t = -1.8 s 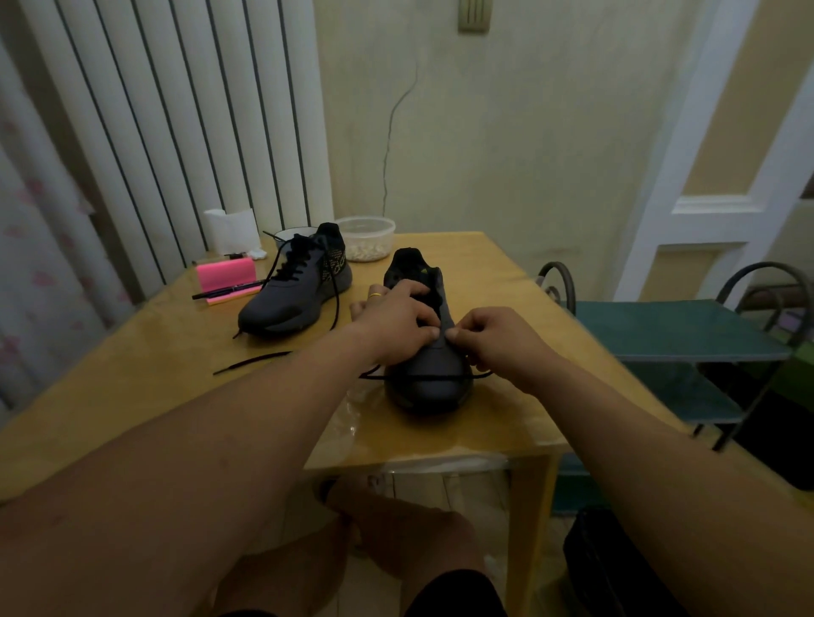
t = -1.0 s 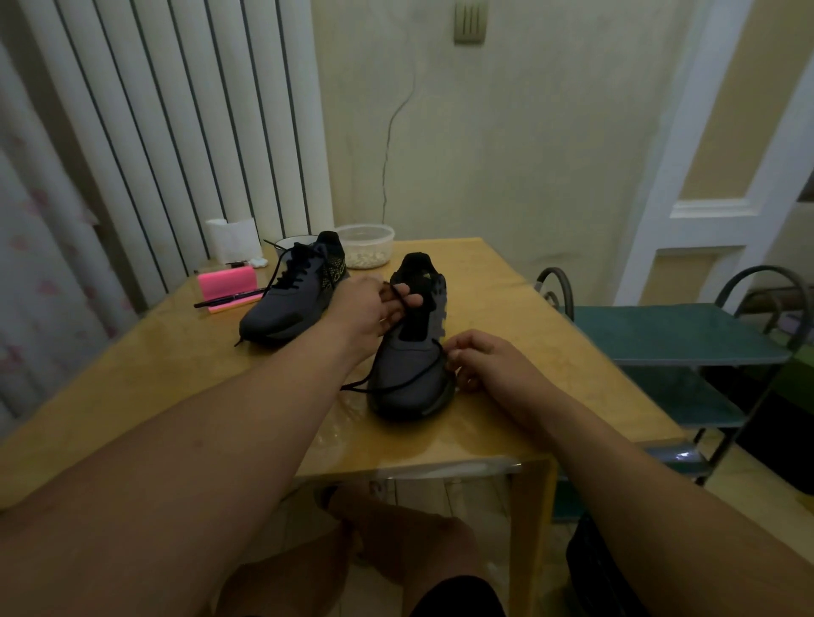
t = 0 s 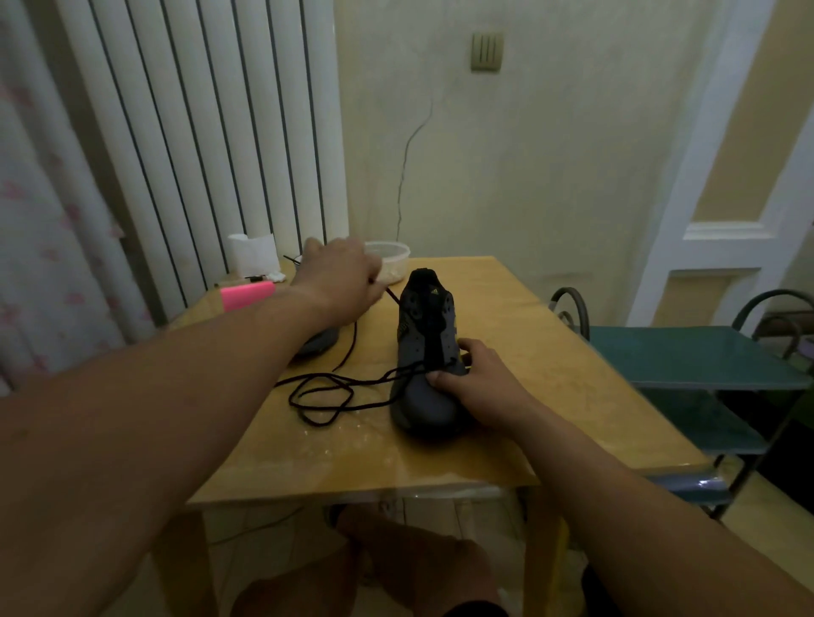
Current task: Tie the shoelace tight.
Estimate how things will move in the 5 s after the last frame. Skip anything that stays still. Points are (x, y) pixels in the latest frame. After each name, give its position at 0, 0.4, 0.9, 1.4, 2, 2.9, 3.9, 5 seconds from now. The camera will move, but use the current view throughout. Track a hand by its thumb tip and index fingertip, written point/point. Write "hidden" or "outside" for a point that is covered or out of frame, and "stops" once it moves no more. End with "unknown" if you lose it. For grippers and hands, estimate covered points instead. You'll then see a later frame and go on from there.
black shoelace: (362, 383) (376, 388) (373, 395) (372, 395) (376, 393) (358, 394) (387, 307) (379, 323)
left hand: (389, 283)/(370, 285) (392, 245)/(381, 263) (401, 262)/(399, 276) (292, 383)/(292, 382) (338, 337)/(335, 338) (286, 380)/(282, 384) (387, 214)/(415, 230) (386, 211)/(410, 221)
right hand: (424, 374)/(455, 341) (457, 322)/(446, 312) (402, 288)/(401, 288) (410, 245)/(396, 266) (412, 243)/(399, 268) (379, 270)/(371, 295) (396, 218)/(376, 244) (410, 266)/(393, 282)

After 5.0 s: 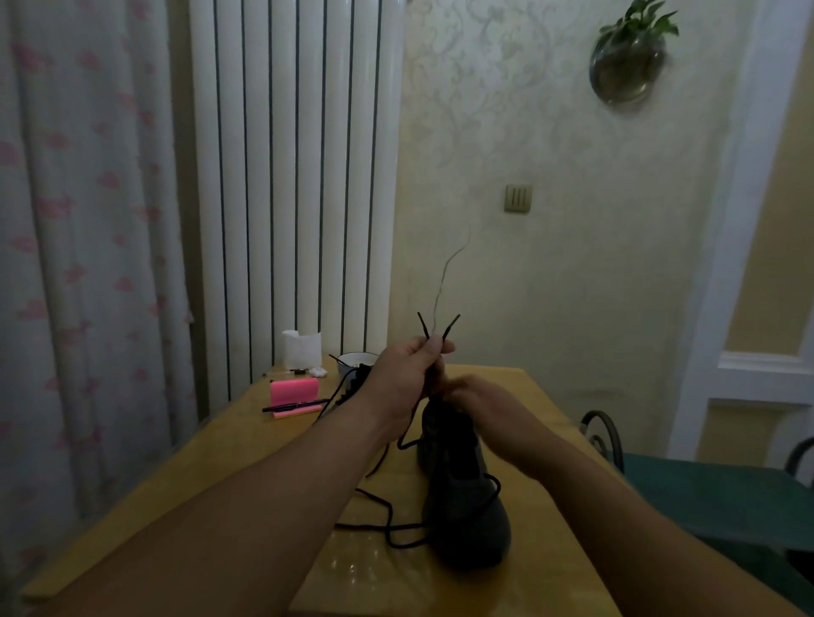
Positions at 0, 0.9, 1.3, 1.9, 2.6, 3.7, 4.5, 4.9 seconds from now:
black shoelace: (420, 439) (468, 396) (472, 407) (448, 460) (441, 460) (453, 412) (442, 424) (441, 452)
left hand: (434, 341)/(453, 350) (476, 367)/(468, 408) (474, 408)/(465, 440) (458, 370)/(459, 392) (463, 403)/(459, 396) (450, 355)/(457, 367) (455, 337)/(461, 349) (449, 421)/(424, 411)
right hand: (451, 390)/(435, 402) (485, 270)/(473, 273) (470, 287)/(457, 293) (466, 407)/(453, 412) (449, 402)/(439, 416) (459, 303)/(450, 318) (452, 402)/(438, 421) (447, 412)/(444, 433)

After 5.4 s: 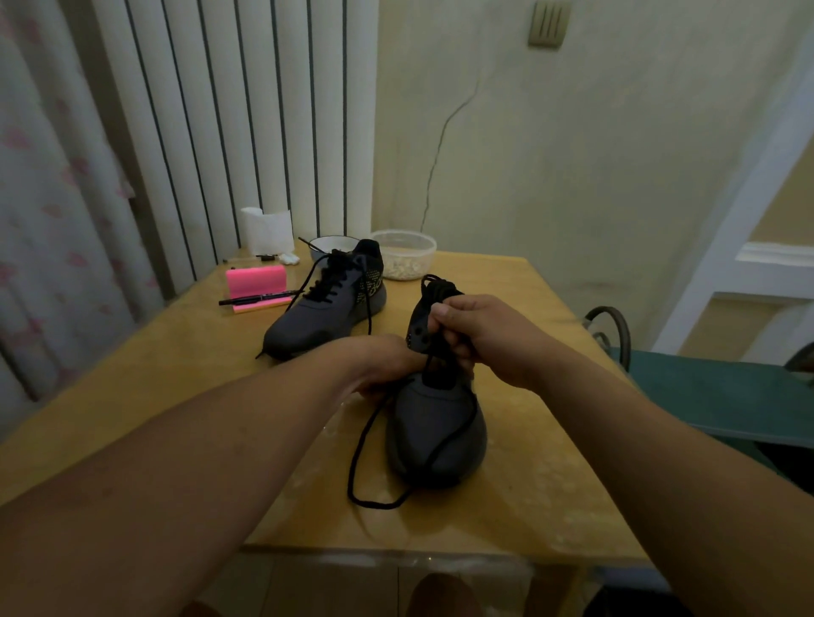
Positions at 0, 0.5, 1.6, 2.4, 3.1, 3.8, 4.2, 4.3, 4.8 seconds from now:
black shoelace: (430, 369) (447, 299) (457, 275) (496, 287) (472, 306) (382, 384) (385, 372) (382, 364) (371, 408)
left hand: (444, 361)/(422, 378) (447, 371)/(421, 380) (424, 305)/(413, 290) (457, 280)/(461, 294) (445, 164)/(466, 180) (334, 210)/(353, 232) (385, 347)/(373, 385) (371, 355)/(359, 380) (354, 279)/(378, 289)
right hand: (435, 308)/(432, 332) (465, 216)/(456, 229) (465, 194)/(449, 214) (543, 205)/(527, 233) (486, 263)/(478, 292) (457, 290)/(435, 329) (416, 285)/(399, 298) (432, 280)/(413, 293) (426, 306)/(416, 313)

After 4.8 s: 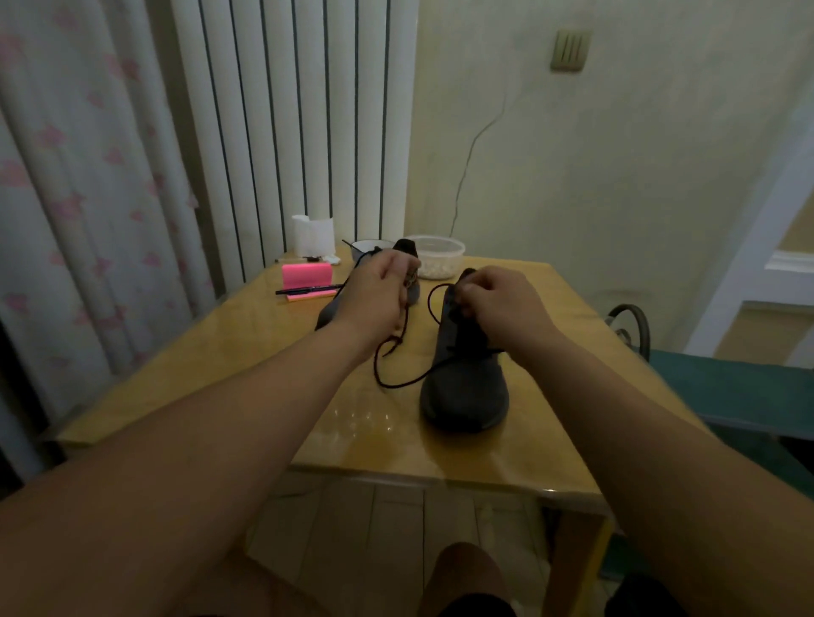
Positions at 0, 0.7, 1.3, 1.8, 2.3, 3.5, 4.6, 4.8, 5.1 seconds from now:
black shoelace: (413, 369) (433, 368) (431, 365) (448, 334) (483, 348) (482, 350) (516, 327) (524, 331) (511, 334)
left hand: (402, 261)/(421, 270) (432, 337)/(432, 343) (443, 332)/(439, 334) (464, 356)/(444, 331) (461, 367)/(419, 316) (458, 365)/(408, 310) (455, 364)/(413, 314) (454, 364)/(414, 314) (453, 361)/(425, 325)
right hand: (460, 284)/(451, 292) (457, 339)/(452, 326) (456, 337)/(449, 329) (459, 329)/(456, 332) (513, 296)/(514, 311) (505, 332)/(522, 336) (648, 291)/(655, 306) (674, 305)/(677, 317) (558, 334)/(555, 340)

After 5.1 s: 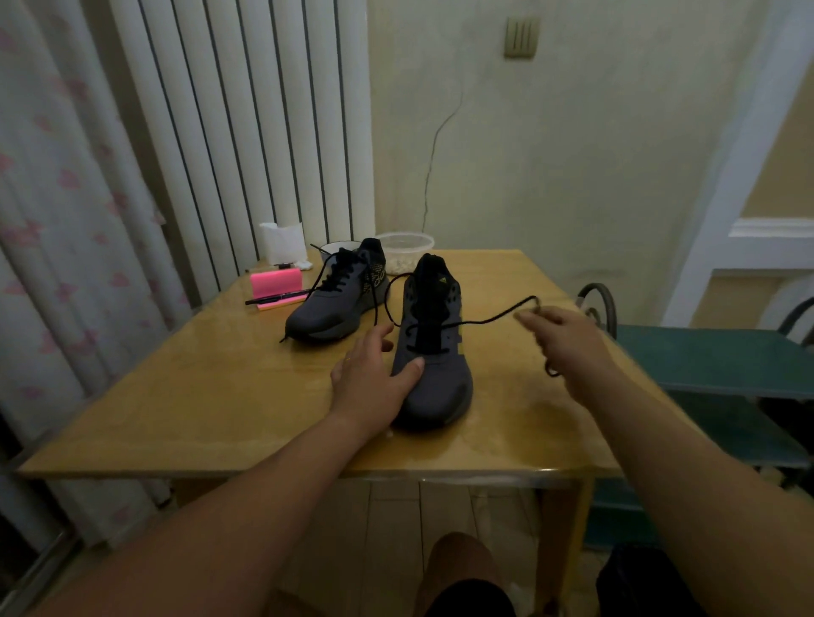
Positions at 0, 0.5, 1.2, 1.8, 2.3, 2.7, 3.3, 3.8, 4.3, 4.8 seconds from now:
black shoelace: (473, 322) (445, 329) (463, 333) (464, 329) (392, 278) (352, 337) (365, 313) (370, 323) (374, 314) (425, 302)
left hand: (417, 354)/(389, 321) (419, 355)/(390, 322) (417, 354)/(388, 322) (424, 314)/(396, 271) (340, 271)/(358, 281) (287, 331)/(286, 331) (252, 297)/(267, 298) (397, 201)/(417, 229) (439, 234)/(454, 227) (388, 206)/(409, 186)
right hand: (518, 318)/(516, 324) (453, 329)/(465, 343) (486, 322)/(491, 340) (481, 259)/(483, 284) (409, 238)/(402, 235) (399, 290)/(409, 290) (381, 202)/(383, 215) (398, 251)/(392, 263) (470, 191)/(458, 197) (509, 368)/(507, 382)

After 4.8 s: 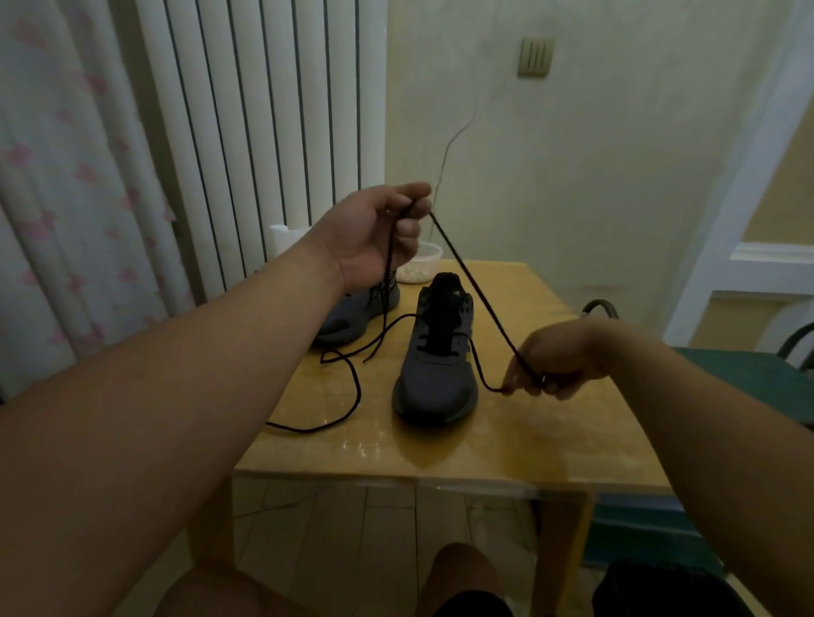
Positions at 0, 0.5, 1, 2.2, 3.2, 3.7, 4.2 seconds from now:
black shoelace: (439, 312) (473, 347) (471, 371) (496, 379) (474, 399) (479, 396) (474, 388)
left hand: (409, 217)/(431, 199) (453, 282)/(461, 287) (463, 344)/(467, 351) (468, 349)/(472, 341) (451, 339)/(455, 340) (453, 342)/(456, 337) (459, 343)/(459, 345)
right hand: (518, 380)/(515, 393) (468, 313)/(462, 266) (506, 302)/(487, 307) (522, 285)/(506, 288) (474, 344)/(474, 353) (466, 337)/(477, 352) (472, 344)/(472, 355)

